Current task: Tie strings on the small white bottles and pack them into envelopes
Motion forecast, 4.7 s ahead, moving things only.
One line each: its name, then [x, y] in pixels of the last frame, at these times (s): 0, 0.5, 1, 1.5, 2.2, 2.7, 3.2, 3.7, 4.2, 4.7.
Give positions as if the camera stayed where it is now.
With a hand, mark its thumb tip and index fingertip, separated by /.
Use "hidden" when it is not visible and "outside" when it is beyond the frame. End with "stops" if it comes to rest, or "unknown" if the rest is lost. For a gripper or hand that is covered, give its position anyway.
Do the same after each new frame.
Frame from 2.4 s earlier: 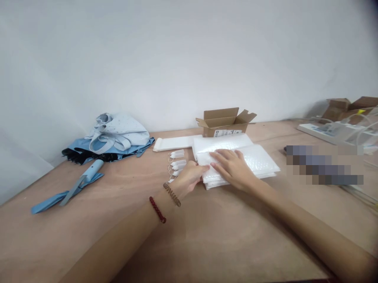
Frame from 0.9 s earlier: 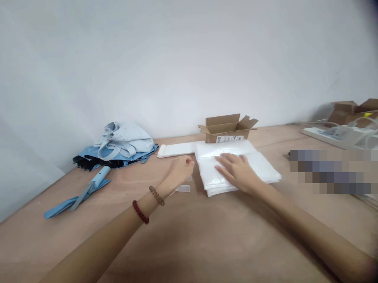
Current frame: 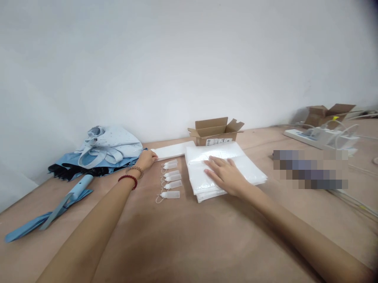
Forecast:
white bubble envelope: [174, 150] [173, 147] [169, 150] [164, 142] [205, 170] [215, 184] [224, 177] [226, 177] [228, 180] [225, 181]
small white bottle with string: [172, 195] [172, 195] [172, 195] [172, 195] [172, 195] [172, 195] [172, 195] [170, 194] [168, 170] hidden
left hand: [157, 158]/[158, 160] [154, 159]/[156, 161] [141, 160]/[142, 159] [138, 164]/[139, 164] [168, 165]/[177, 164] [182, 182]/[185, 179] [166, 188]/[165, 187] [164, 199]/[164, 198] [157, 174]/[157, 178] [164, 183]/[163, 182]
right hand: [208, 171]/[205, 162] [207, 170]/[205, 163] [207, 171]/[206, 161] [201, 177]/[197, 161] [207, 184]/[192, 174] [201, 201]/[191, 171] [206, 180]/[201, 163] [207, 182]/[202, 164] [205, 185]/[200, 168] [204, 187]/[198, 169]

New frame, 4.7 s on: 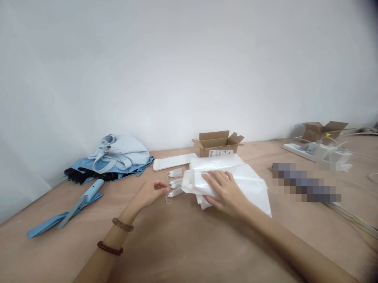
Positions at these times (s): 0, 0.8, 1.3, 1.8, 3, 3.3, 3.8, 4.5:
white bubble envelope: [227, 187] [226, 190] [230, 191] [229, 190] [223, 200] [222, 186] [220, 182] [228, 180]
small white bottle with string: [175, 193] [172, 177] [188, 181] hidden hidden hidden hidden hidden
left hand: [170, 188]/[169, 188] [163, 173]/[162, 177] [189, 184]/[191, 187] [184, 182]/[187, 183] [198, 194]/[201, 191] [195, 188]/[200, 186] [186, 181]/[188, 194] [194, 192]/[203, 185]
right hand: [207, 193]/[202, 177] [207, 194]/[202, 177] [207, 197]/[201, 181] [207, 194]/[202, 179] [206, 207]/[194, 190] [211, 194]/[199, 183] [214, 189]/[203, 185] [212, 188]/[200, 180]

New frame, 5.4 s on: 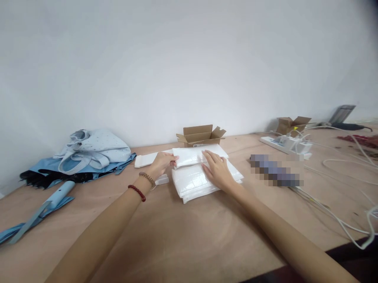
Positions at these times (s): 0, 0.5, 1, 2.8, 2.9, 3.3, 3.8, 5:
white bubble envelope: [151, 159] [151, 159] [151, 159] [151, 159] [151, 159] [151, 159] [151, 159] [164, 155]
left hand: [183, 159]/[178, 159] [178, 157]/[176, 159] [175, 156]/[172, 159] unknown
right hand: [203, 164]/[202, 153] [201, 166]/[199, 155] [198, 170]/[196, 161] [211, 159]/[214, 156] [210, 160]/[212, 156] [200, 171]/[199, 166] [198, 190]/[196, 167] [199, 177]/[198, 166]

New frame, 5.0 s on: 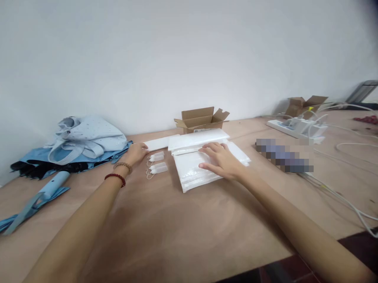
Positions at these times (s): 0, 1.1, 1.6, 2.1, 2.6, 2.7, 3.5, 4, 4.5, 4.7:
white bubble envelope: [162, 143] [157, 148] [150, 138] [175, 154] [184, 162] [184, 167] [200, 180] [196, 171] [206, 163] [205, 163]
left hand: [148, 152]/[149, 151] [138, 158]/[141, 160] [125, 151]/[129, 151] [150, 171]/[152, 165] [147, 166]/[145, 156] [154, 170]/[158, 165] [169, 180]/[173, 182] [150, 167]/[158, 177] [148, 176]/[151, 174] [148, 176]/[151, 175]
right hand: [200, 166]/[198, 154] [198, 165]/[198, 157] [198, 161]/[198, 150] [196, 172]/[181, 159] [195, 174]/[176, 165] [196, 178]/[173, 169] [191, 192]/[171, 175] [193, 181]/[183, 163] [197, 172]/[191, 156] [196, 172]/[190, 155]

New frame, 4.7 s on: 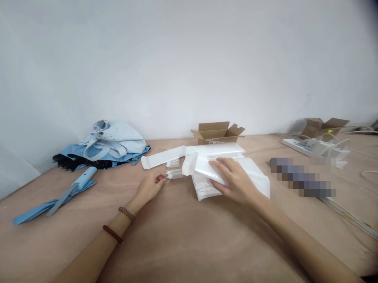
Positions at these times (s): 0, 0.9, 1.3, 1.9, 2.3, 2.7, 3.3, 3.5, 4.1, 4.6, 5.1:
white bubble envelope: [227, 172] [227, 179] [226, 177] [226, 179] [223, 182] [219, 173] [219, 175] [220, 175] [227, 156] [229, 166] [227, 163]
small white bottle with string: [175, 175] [184, 175] hidden hidden hidden hidden hidden hidden hidden hidden hidden
left hand: [166, 179]/[167, 178] [179, 177]/[184, 178] [167, 175]/[168, 173] [172, 174]/[175, 175] [179, 174]/[180, 169] [185, 178]/[187, 182] [183, 175]/[186, 185] [186, 185]/[194, 181] [193, 165]/[194, 169] [189, 165]/[191, 170] [156, 165]/[158, 165]
right hand: [214, 179]/[209, 164] [209, 185]/[205, 172] [210, 184]/[206, 170] [208, 188]/[205, 174] [208, 191]/[202, 176] [213, 182]/[204, 171] [210, 186]/[196, 180] [209, 184]/[199, 183] [216, 171]/[210, 157] [212, 173]/[210, 163] [212, 174]/[210, 163]

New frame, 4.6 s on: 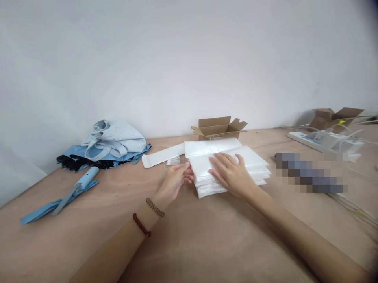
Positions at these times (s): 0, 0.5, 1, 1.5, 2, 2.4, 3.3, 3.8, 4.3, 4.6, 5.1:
white bubble envelope: [229, 163] [230, 153] stops
white bubble envelope: [165, 155] [164, 154] [162, 152] [149, 145] [201, 161] [210, 164] [223, 180] [221, 173] [223, 171] stops
small white bottle with string: [174, 162] [174, 162] [174, 162] [174, 162] [174, 162] [174, 162] [174, 162] [173, 162] [172, 161] [171, 162] [169, 154]
left hand: [188, 162]/[190, 167] [156, 163]/[158, 163] [143, 161]/[145, 161] [131, 159]/[134, 159] [171, 177]/[181, 169] [177, 168]/[178, 163] [188, 177]/[190, 187] [164, 167]/[168, 169] [159, 173]/[169, 167] [163, 171]/[167, 171] [162, 164]/[159, 164]
right hand: [212, 170]/[210, 159] [211, 171]/[209, 160] [211, 171]/[209, 160] [211, 171]/[209, 160] [216, 171]/[204, 161] [218, 177]/[205, 171] [206, 193]/[201, 166] [210, 183]/[208, 158] [211, 178]/[209, 161] stops

